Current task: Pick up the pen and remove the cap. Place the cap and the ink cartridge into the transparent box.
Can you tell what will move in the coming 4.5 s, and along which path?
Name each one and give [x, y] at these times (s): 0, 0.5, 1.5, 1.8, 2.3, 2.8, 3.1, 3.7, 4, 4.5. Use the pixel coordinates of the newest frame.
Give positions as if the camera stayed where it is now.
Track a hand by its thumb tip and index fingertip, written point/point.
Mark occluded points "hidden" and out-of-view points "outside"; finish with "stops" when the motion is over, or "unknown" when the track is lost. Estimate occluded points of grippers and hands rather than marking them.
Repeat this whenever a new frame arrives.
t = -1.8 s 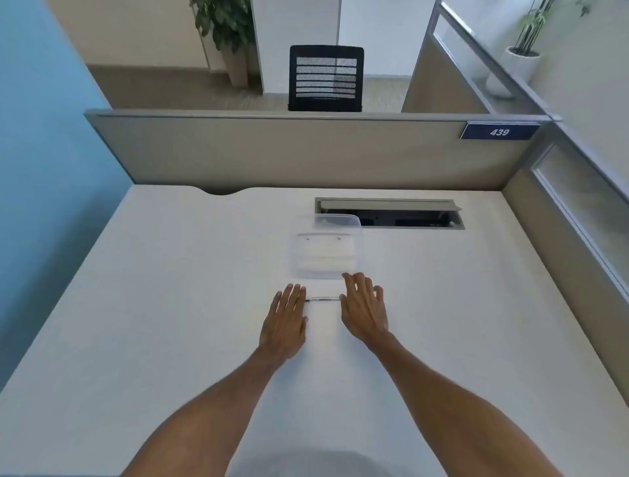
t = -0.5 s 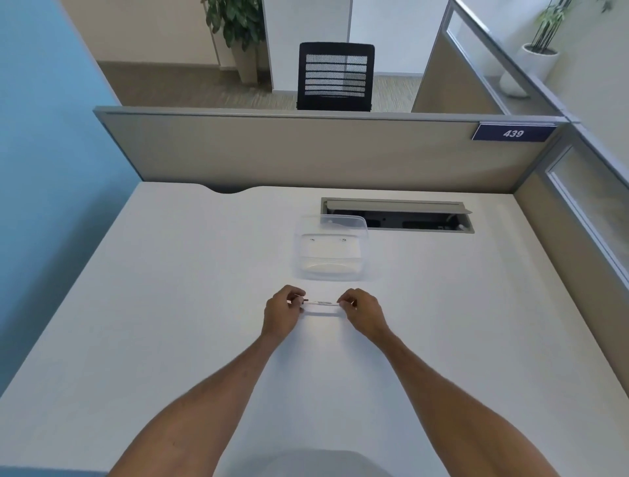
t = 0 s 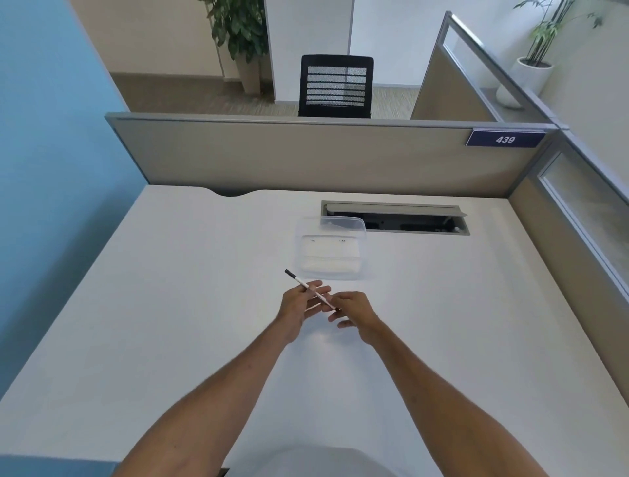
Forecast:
white pen barrel with black end: [309, 289] [313, 281] [308, 281] [311, 280] [303, 276] [307, 281] [311, 278] [295, 264] [293, 272] [294, 280]
black pen cap: [337, 311] [334, 309] [328, 308] [327, 308] [326, 306] [326, 304] [324, 305] [315, 291] [315, 296] [318, 303]
left hand: [314, 289]/[320, 289] [311, 283]/[321, 283] [312, 283]/[319, 282] [310, 283]/[320, 280] [307, 277]/[313, 274] [312, 281]/[318, 277] [315, 284]/[324, 281] [304, 269]/[311, 268] [302, 278]/[308, 274] [299, 286]/[298, 277]
right hand: [332, 299]/[326, 305] [335, 309]/[318, 320] [329, 307]/[325, 324] [327, 307]/[308, 321] [321, 301]/[319, 316] [328, 299]/[316, 312] [324, 301]/[311, 313] [321, 292]/[312, 314] [319, 295]/[318, 307] [324, 306]/[327, 315]

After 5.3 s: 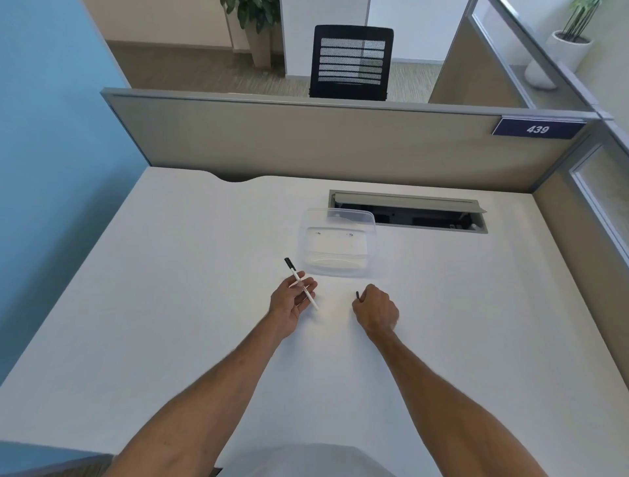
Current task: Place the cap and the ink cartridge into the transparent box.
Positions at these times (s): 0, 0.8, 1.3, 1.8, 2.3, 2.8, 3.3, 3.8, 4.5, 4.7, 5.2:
white pen barrel with black end: [302, 283] [296, 285] [303, 297] [291, 282] [275, 271] [270, 276] [279, 279] [285, 272] [286, 269] [288, 273] [297, 289]
thin dark ink cartridge: hidden hidden hidden [310, 311] [311, 312] [311, 312] [305, 303] [314, 261] [306, 241] stops
left hand: [303, 291]/[304, 283] [298, 290]/[298, 287] [302, 298]/[303, 296] [288, 281]/[292, 271] [277, 273]/[281, 267] [274, 282]/[278, 275] [280, 282]/[285, 276] [290, 275]/[291, 271] [289, 272]/[292, 271] [291, 275]/[294, 273] [299, 293]/[302, 285]
right hand: [367, 302]/[369, 302] [364, 300]/[364, 308] [365, 311]/[362, 316] [365, 310]/[362, 315] [349, 306]/[347, 311] [327, 300]/[319, 302] [317, 306]/[317, 305] [320, 256]/[317, 258] [324, 225]/[324, 230] [329, 226]/[328, 230] [367, 259]/[363, 261]

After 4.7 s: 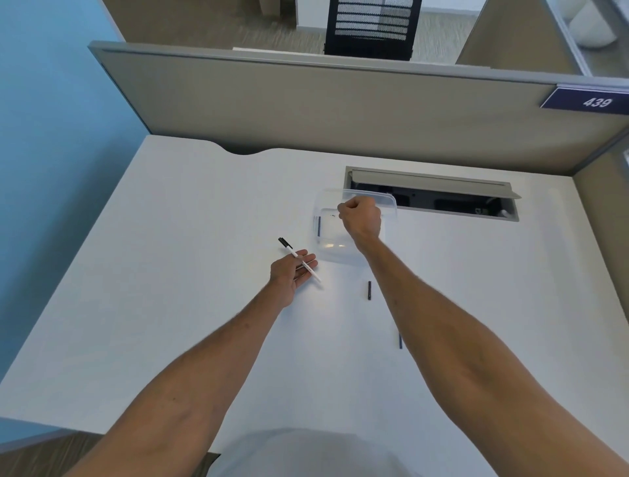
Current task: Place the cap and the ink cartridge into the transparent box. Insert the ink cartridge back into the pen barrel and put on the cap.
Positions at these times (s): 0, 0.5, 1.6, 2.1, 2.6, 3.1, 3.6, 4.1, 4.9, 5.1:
white pen barrel with black end: [300, 260] [310, 279] [335, 296] [320, 286] [312, 282] [312, 288] [316, 283] [314, 274] [308, 276] [313, 271]
thin dark ink cartridge: [400, 341] [400, 341] [409, 335] [374, 312] [346, 319] [344, 322] [356, 313] hidden hidden hidden
left hand: [303, 263]/[306, 260] [312, 284]/[315, 275] [340, 302]/[337, 292] [328, 292]/[325, 281] [320, 288]/[317, 279] [316, 292]/[316, 286] [318, 289]/[320, 281] [317, 276]/[317, 271] [309, 276]/[308, 275] [314, 272]/[314, 271]
right hand: [347, 211]/[345, 216] [389, 251]/[384, 253] [412, 333]/[413, 332] [379, 308]/[378, 308] [352, 309]/[354, 308] [352, 312]/[354, 310] [347, 303]/[348, 294] [383, 299]/[370, 287] [377, 297]/[380, 296] [379, 296]/[381, 298]

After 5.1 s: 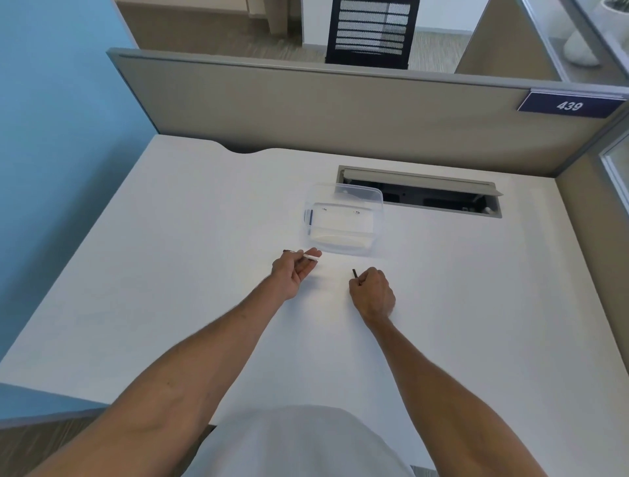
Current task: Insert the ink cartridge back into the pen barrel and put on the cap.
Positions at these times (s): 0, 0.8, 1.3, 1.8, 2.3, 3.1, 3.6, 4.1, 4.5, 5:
white pen barrel with black end: [301, 255] [300, 248] [298, 250] [297, 249] [300, 247] [334, 251] [355, 258] [374, 258] [383, 260] [386, 262]
black pen cap: [355, 274] [326, 259] [323, 259] [326, 259] [330, 261] [333, 269] [334, 274] hidden hidden hidden
left hand: [302, 257]/[302, 255] [305, 251]/[304, 246] [302, 252]/[301, 247] [302, 251]/[304, 246] [307, 247]/[310, 244] [316, 253]/[321, 252] [336, 275]/[340, 275] [351, 277]/[350, 277] [358, 276]/[362, 283] [361, 275]/[366, 278]
right hand: [363, 281]/[366, 284] [335, 266]/[335, 261] [333, 265]/[332, 263] [337, 263]/[335, 261] [337, 266]/[339, 259] [355, 253]/[355, 252] [370, 251]/[366, 242] [400, 239]/[375, 252] [401, 239]/[394, 264] [402, 243]/[400, 264]

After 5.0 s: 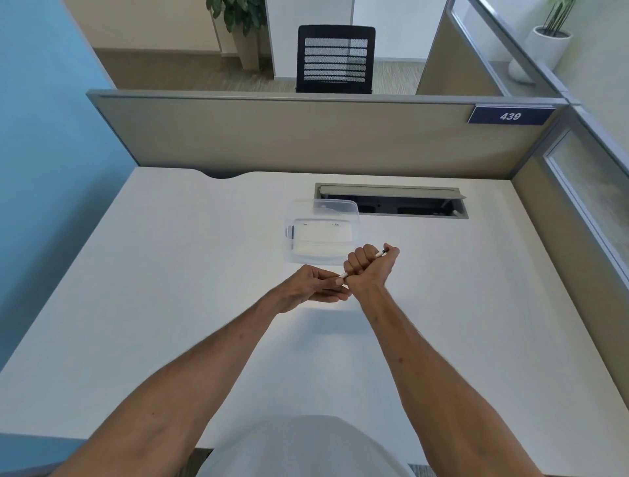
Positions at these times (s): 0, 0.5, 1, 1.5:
white pen barrel with black end: [365, 266] [358, 263] [336, 269] [322, 278]
left hand: [342, 279]/[347, 283] [337, 278]/[342, 282] [318, 276]/[322, 280] [294, 281]/[302, 278]
right hand: [377, 246]/[377, 266] [379, 244]/[366, 262] [355, 267]/[355, 261] [348, 278]/[343, 276]

